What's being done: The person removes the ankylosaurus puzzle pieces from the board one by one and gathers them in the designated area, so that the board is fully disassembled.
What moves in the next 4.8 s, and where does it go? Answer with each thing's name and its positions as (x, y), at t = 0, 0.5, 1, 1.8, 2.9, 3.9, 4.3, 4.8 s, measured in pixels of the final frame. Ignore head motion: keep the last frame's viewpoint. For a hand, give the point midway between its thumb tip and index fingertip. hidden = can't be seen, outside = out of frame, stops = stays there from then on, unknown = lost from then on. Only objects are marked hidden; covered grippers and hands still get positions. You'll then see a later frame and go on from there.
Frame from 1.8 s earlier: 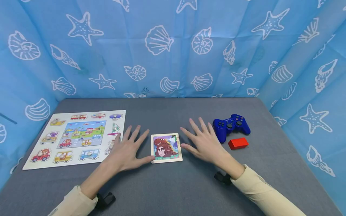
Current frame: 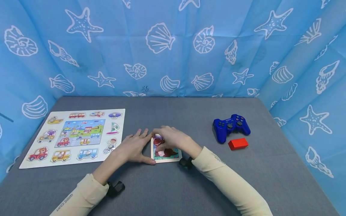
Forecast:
small wooden ankylosaurus puzzle board: (166, 149) (166, 150) (166, 150) (165, 149) (155, 146) stops
pink and red corner puzzle piece: (157, 140) (157, 140) (157, 141) (157, 139) (170, 132) (178, 131) stops
left hand: (158, 147) (158, 147) (159, 146) (158, 148) (148, 147) stops
right hand: (157, 144) (157, 144) (157, 142) (158, 140) (173, 132) (180, 131) stops

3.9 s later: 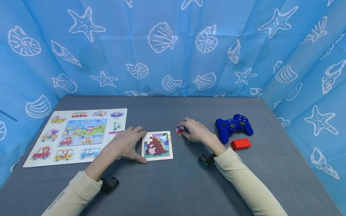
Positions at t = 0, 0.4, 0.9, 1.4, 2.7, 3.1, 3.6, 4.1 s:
right hand: (182, 131) (182, 131) (183, 131) (177, 129) (156, 140) stops

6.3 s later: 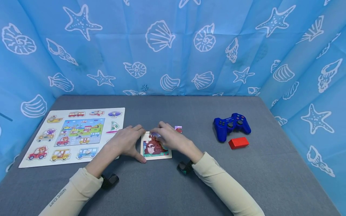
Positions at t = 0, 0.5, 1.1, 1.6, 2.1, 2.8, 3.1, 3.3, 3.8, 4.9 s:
lilac and brown edge puzzle piece: (155, 136) (158, 136) (174, 134) (187, 130) stops
right hand: (156, 136) (159, 137) (177, 134) (190, 131) (190, 130) (189, 129) (185, 128) (180, 128) (166, 133) (163, 140)

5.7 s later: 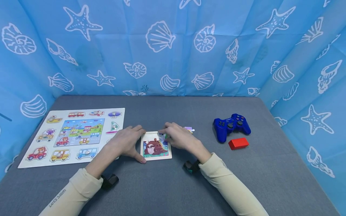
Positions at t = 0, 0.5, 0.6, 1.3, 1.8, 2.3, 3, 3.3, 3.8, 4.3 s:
purple and green corner puzzle piece: (163, 137) (163, 137) (163, 136) (170, 132) (186, 128) (197, 129) stops
right hand: (164, 137) (165, 136) (165, 135) (172, 131) (188, 128) (200, 127) stops

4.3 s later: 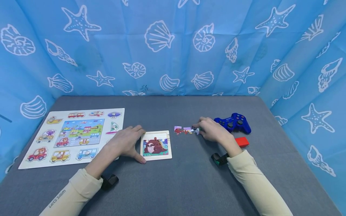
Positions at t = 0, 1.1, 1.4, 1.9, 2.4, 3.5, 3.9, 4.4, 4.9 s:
right hand: (199, 129) (175, 127) (162, 132) (150, 140) (149, 146) stops

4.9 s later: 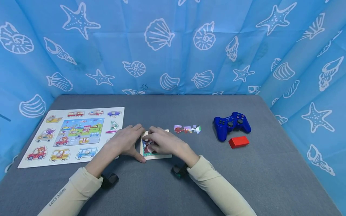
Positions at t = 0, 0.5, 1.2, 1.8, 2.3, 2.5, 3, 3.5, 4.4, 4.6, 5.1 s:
blue and brown edge puzzle piece: (148, 143) (152, 142) (165, 139) (177, 138) stops
right hand: (148, 143) (153, 141) (167, 139) (178, 138) (180, 137) (180, 137) (181, 138) (181, 138) (181, 139) (181, 139) (173, 138)

